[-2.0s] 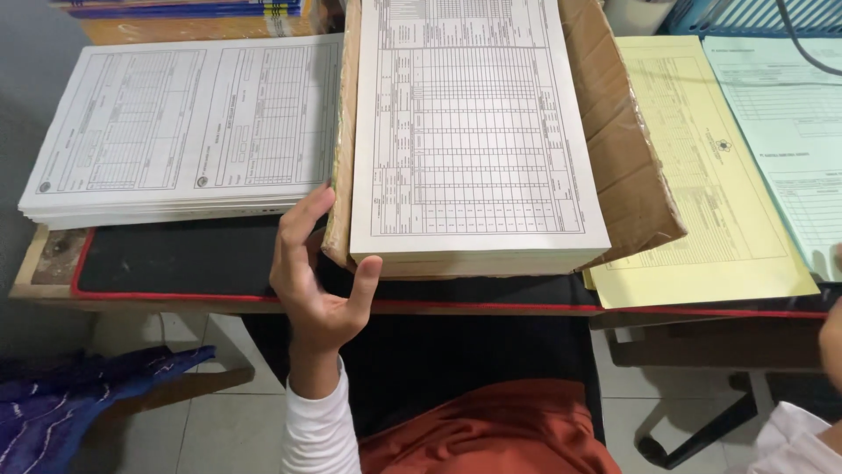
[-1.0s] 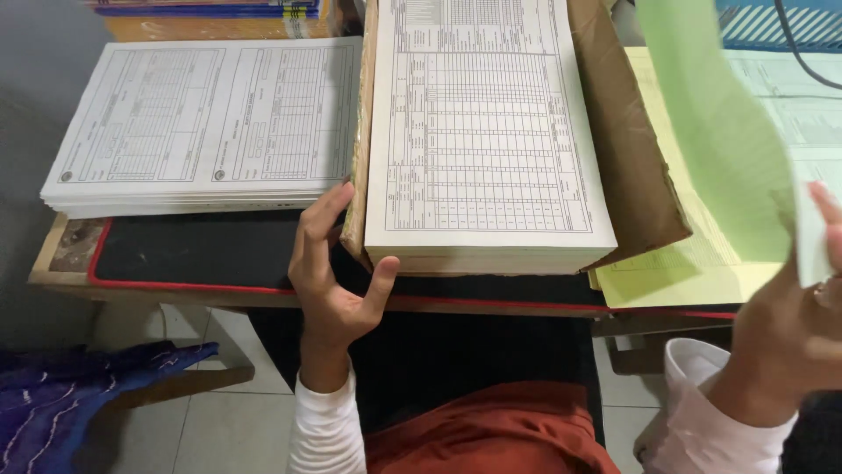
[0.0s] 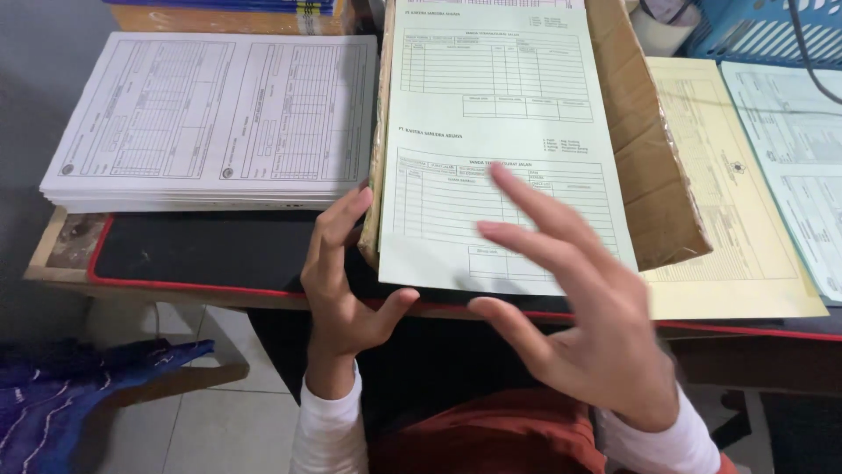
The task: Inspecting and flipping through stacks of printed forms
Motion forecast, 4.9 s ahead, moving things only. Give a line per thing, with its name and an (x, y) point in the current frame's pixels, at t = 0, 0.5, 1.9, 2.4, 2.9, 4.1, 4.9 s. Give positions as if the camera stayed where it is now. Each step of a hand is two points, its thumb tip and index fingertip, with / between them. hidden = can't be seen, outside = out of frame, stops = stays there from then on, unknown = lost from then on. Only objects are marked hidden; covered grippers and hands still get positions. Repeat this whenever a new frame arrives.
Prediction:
green form with two tables: (500, 138) (509, 114) (509, 114) (509, 114) (509, 114) hidden hidden
yellow form with a stain: (717, 178) (717, 178) (766, 214) (646, 151) (511, 143) (507, 122) (470, 132)
white form with two tables: (217, 111) (217, 111) (217, 111) (217, 111) (217, 111) (217, 111) (175, 149)
cardboard tray of forms: (524, 151) (524, 151) (524, 151) (524, 151) (524, 151) (518, 152) (511, 166)
left hand: (416, 294)/(361, 199) (405, 254)/(367, 202) (411, 271)/(365, 204) (412, 271)/(368, 204) (415, 292)/(367, 205) (417, 257)/(373, 208) (204, 220)/(216, 212)
right hand: (473, 300)/(482, 230) (597, 286)/(663, 194) (808, 264)/(808, 271) (629, 244)/(605, 239) (452, 317)/(435, 245) (578, 262)/(654, 194) (603, 269)/(646, 260)

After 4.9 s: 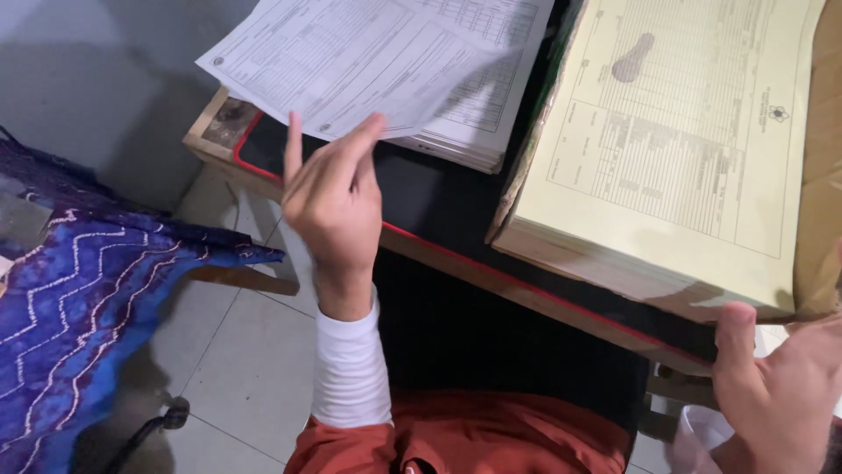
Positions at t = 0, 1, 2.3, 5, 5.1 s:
white form with two tables: (362, 53) (709, 178) (671, 140) stops
green checklist form: outside outside outside hidden (832, 191)
cardboard tray of forms: (691, 151) (691, 151) (696, 175) stops
left hand: (367, 129)/(381, 124) (600, 268)/(594, 278) (566, 248)/(545, 147) (560, 260)/(539, 149) (561, 263)/(535, 149)
right hand: (734, 309)/(783, 316) outside (727, 315)/outside unknown

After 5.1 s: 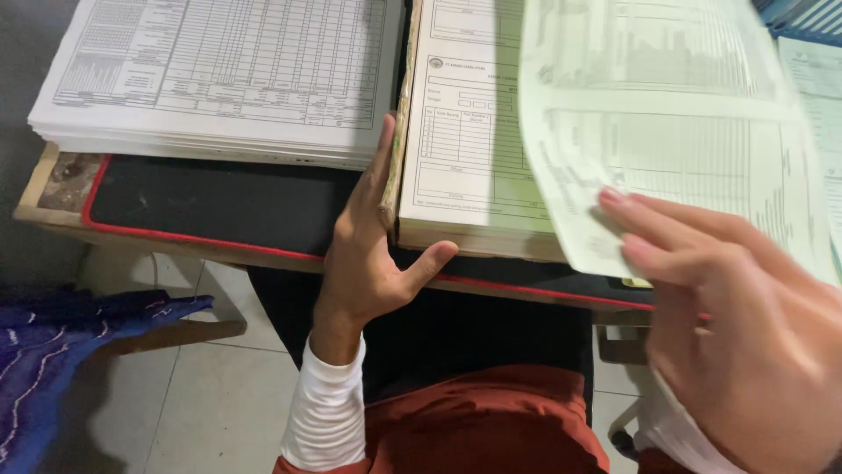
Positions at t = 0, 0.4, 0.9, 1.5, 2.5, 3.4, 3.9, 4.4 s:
green checklist form: (664, 118) (548, 103) (548, 76) (548, 76) (548, 76) hidden hidden hidden
yellow form with dense print: (773, 152) (773, 152) (773, 152) (774, 158) (723, 140) (534, 85) stops
white form with a large grid: (224, 63) (224, 63) (224, 63) (224, 63) (224, 63) (224, 63) (217, 69) (238, 112)
left hand: (457, 245)/(398, 136) (469, 264)/(400, 141) (445, 227)/(395, 132) (442, 234)/(395, 139) (498, 232)/(478, 188) (427, 207)/(385, 172) (337, 177)/(352, 126) (317, 235)/(343, 216)
right hand: (668, 253)/(647, 257) (502, 270)/(485, 227) (635, 244)/(705, 169) (701, 299)/(708, 254) (836, 292)/(799, 223) (619, 234)/(662, 193) (627, 227)/(664, 173) (664, 244)/(691, 144)

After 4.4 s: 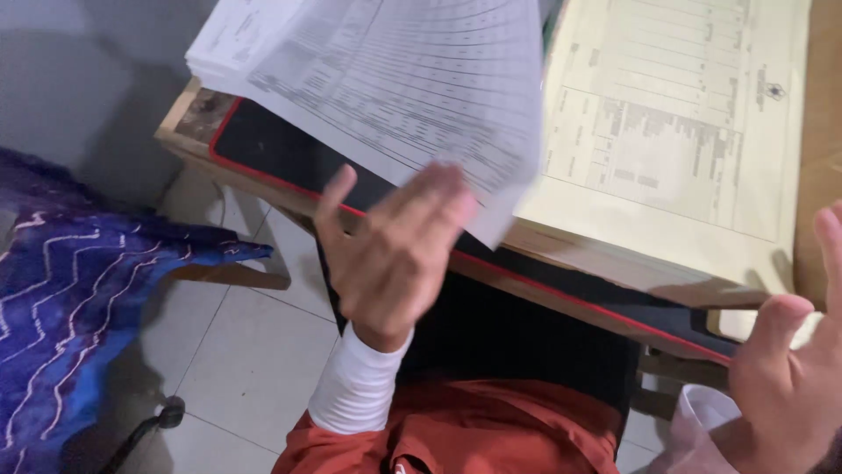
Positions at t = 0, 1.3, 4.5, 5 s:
white form with a large grid: (408, 86) (695, 120) stops
green docket form: outside outside outside (702, 168)
cardboard tray of forms: (684, 151) (689, 154) (740, 150) (740, 150)
left hand: (437, 216)/(463, 204) (563, 236)/(497, 134) (536, 248)/(511, 145) (521, 267)/(507, 149)
right hand: (803, 312)/outside (703, 290)/outside outside (696, 291)/(610, 229)

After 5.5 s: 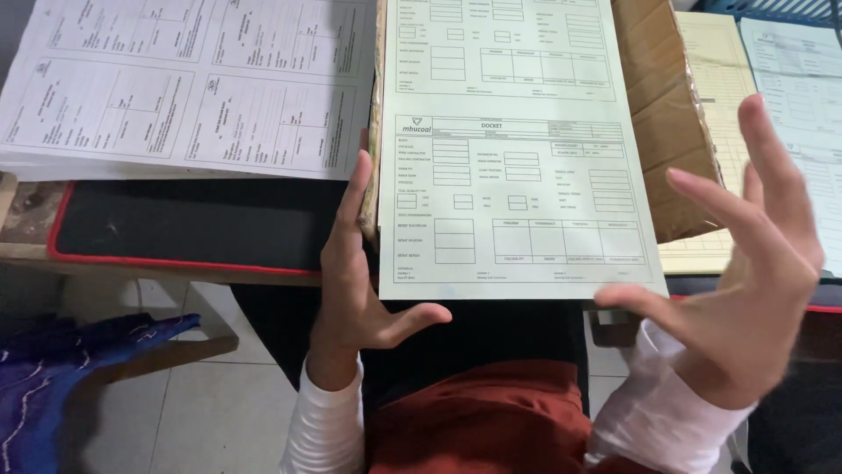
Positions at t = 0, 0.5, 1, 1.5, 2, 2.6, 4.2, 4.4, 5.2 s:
yellow form with ruled columns: (717, 118) (717, 118) (717, 118) (737, 152) (665, 152) (385, 221) (385, 221) (385, 221) hidden
white form with four panels: (191, 72) (191, 72) (191, 72) (191, 72) (191, 72) (191, 72) (472, 125) (535, 157) (550, 103)
cardboard tray of forms: (533, 121) (533, 121) (533, 121) (533, 121) (533, 121) (533, 121) (533, 121) (533, 121) (550, 132)
left hand: (451, 316)/(353, 162) (408, 224)/(362, 160) (411, 235)/(360, 168) (421, 238)/(357, 166) (431, 242)/(361, 163) (453, 278)/(363, 168) (536, 319)/(543, 304) (471, 384)/(500, 343) (459, 242)/(379, 159)
right hand: (593, 301)/(672, 176) (590, 218)/(589, 210) (696, 288)/(723, 233) (752, 248)/(754, 270) (725, 271)/(699, 274) (558, 277)/(609, 208) unknown

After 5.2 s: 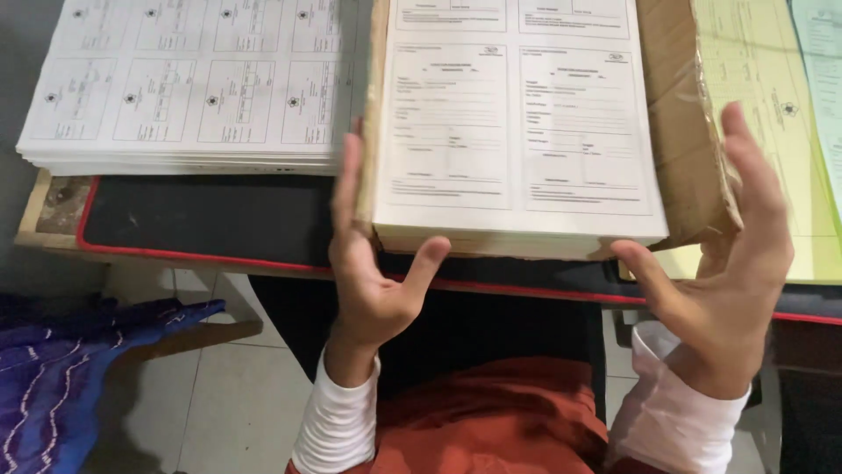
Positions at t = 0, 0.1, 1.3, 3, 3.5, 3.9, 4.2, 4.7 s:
green docket form: (824, 79) (824, 79) (824, 79) hidden outside (721, 172) (619, 124) (495, 92)
cardboard tray of forms: (537, 121) (536, 119) (536, 140) (536, 133) stops
left hand: (444, 236)/(360, 151) (434, 226)/(354, 149) (499, 285)/(374, 249) (423, 263)/(348, 175) (438, 265)/(347, 161) (442, 263)/(353, 171) (447, 275)/(349, 172) (432, 309)/(337, 163)
right hand: (616, 243)/(734, 136) (625, 251)/(787, 135) (566, 269)/(729, 238) unknown

